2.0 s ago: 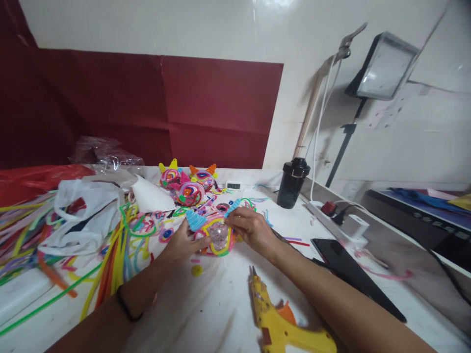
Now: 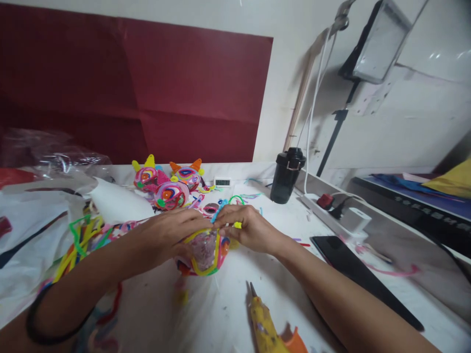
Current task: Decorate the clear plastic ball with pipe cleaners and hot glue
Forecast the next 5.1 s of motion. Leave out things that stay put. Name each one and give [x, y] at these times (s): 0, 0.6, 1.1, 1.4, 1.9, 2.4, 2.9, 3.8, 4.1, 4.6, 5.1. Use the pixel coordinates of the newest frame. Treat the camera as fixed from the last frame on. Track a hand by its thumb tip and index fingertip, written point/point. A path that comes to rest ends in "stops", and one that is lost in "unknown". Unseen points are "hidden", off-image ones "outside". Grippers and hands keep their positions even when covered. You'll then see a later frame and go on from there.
pipe-cleaner decorated ball with blue horns: [203, 250] [201, 253] [202, 251] [201, 252] [197, 255] [199, 248] [199, 248] [203, 241] [204, 239] stops
left hand: [194, 243]/[213, 229] [183, 241]/[209, 237] unknown
right hand: [218, 231]/[211, 234] [222, 234]/[212, 219] [225, 231]/[213, 221] [225, 232]/[211, 224] [212, 247]/[209, 229] [200, 263]/[200, 218] [199, 259]/[201, 219] [206, 256]/[201, 217] [208, 254]/[205, 214] [214, 252]/[206, 214] [221, 246]/[206, 211]

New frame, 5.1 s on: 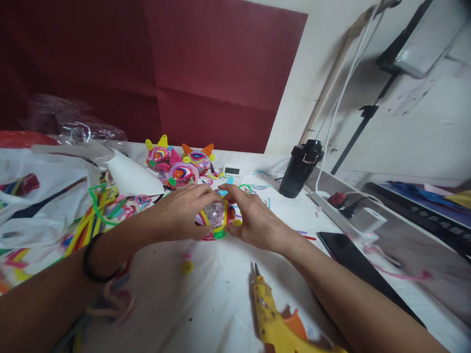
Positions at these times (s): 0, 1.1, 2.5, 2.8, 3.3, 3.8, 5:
pipe-cleaner decorated ball with blue horns: [215, 215] [216, 213] [216, 212] [211, 213] [208, 215] [203, 218] [201, 228]
yellow hot glue gun: [277, 324] [277, 324] [277, 324] [277, 324] [277, 324] [277, 324] [279, 298]
left hand: [209, 226]/[219, 205] [210, 224]/[220, 204] [210, 222]/[223, 199] [204, 224]/[219, 191] [202, 228]/[219, 196] [194, 231]/[215, 204] [186, 236]/[209, 216]
right hand: [228, 225]/[217, 189] [227, 224]/[216, 193] [225, 224]/[220, 186] [233, 216]/[226, 185] [234, 215]/[226, 187] [232, 216]/[220, 188] [297, 312]/[280, 283]

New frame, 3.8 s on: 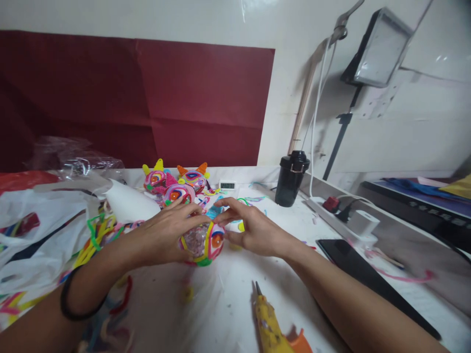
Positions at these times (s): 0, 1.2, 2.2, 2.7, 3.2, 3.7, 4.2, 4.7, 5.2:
pipe-cleaner decorated ball with blue horns: [200, 240] [200, 250] stops
yellow hot glue gun: [272, 332] [282, 319] [256, 232] [252, 230] [247, 225] [247, 224] [248, 224] [250, 224] [253, 223]
left hand: [193, 254]/[212, 224] [186, 260]/[206, 237] [190, 261]/[203, 240] [190, 259]/[204, 241] [193, 265]/[203, 242] [190, 261]/[204, 243] [189, 264]/[205, 242] [188, 263]/[204, 241] [191, 259]/[203, 240]
right hand: [228, 235]/[214, 208] [302, 334]/[280, 303] [255, 233]/[249, 242] [251, 231]/[246, 238] [247, 221]/[243, 230] [247, 221]/[246, 241] [247, 220]/[237, 221] [250, 220]/[239, 216] [249, 218]/[240, 213]

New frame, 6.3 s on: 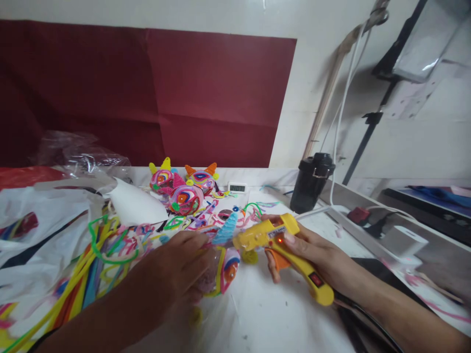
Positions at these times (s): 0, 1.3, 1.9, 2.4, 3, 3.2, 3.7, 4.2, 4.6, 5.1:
pipe-cleaner decorated ball with blue horns: [212, 269] [211, 265] [213, 260] [212, 260] [213, 261] [212, 261] [213, 258] [214, 256] [214, 256] [212, 252]
yellow hot glue gun: [278, 239] [285, 246] [319, 277] outside stops
left hand: [198, 276]/[216, 254] [194, 279]/[216, 252] [196, 268]/[219, 246] [198, 271]/[219, 243] [201, 276]/[218, 247] [200, 275]/[220, 246] [205, 274]/[221, 242] [211, 276]/[224, 229] [214, 281]/[204, 216] [213, 273]/[174, 216]
right hand: [279, 234]/[258, 227] [287, 249]/[265, 223] [326, 291]/[285, 246] outside/[252, 321] [228, 245]/[234, 224] [226, 245]/[231, 224] [230, 244]/[220, 225] [230, 242]/[219, 223] [230, 242]/[225, 227] [230, 241]/[230, 230]

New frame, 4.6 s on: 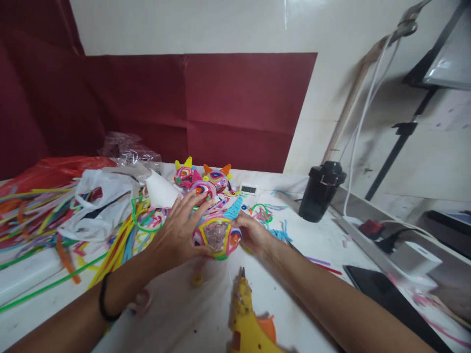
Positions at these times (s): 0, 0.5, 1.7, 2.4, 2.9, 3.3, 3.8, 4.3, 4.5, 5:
pipe-cleaner decorated ball with blue horns: [217, 234] [217, 233] [239, 226] stops
left hand: [215, 254]/[212, 202] [215, 248]/[191, 202] [237, 234]/[210, 190] [233, 238]/[216, 201] [232, 232]/[221, 204] [229, 222]/[223, 204] [229, 217]/[229, 211] [227, 216]/[227, 209] [226, 217]/[227, 210] [234, 237]/[229, 207]
right hand: [231, 227]/[229, 215] [232, 226]/[233, 218] [254, 221]/[255, 214] [251, 225]/[250, 216] [252, 224]/[254, 218] [252, 224]/[251, 216] stops

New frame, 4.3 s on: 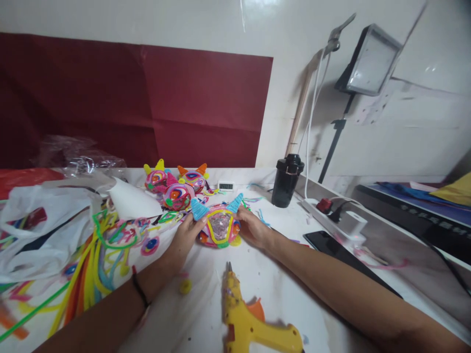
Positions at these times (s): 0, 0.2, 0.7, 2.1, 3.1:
left hand: [209, 217]/[207, 210] [208, 219]/[208, 211] [218, 237]/[209, 208] stops

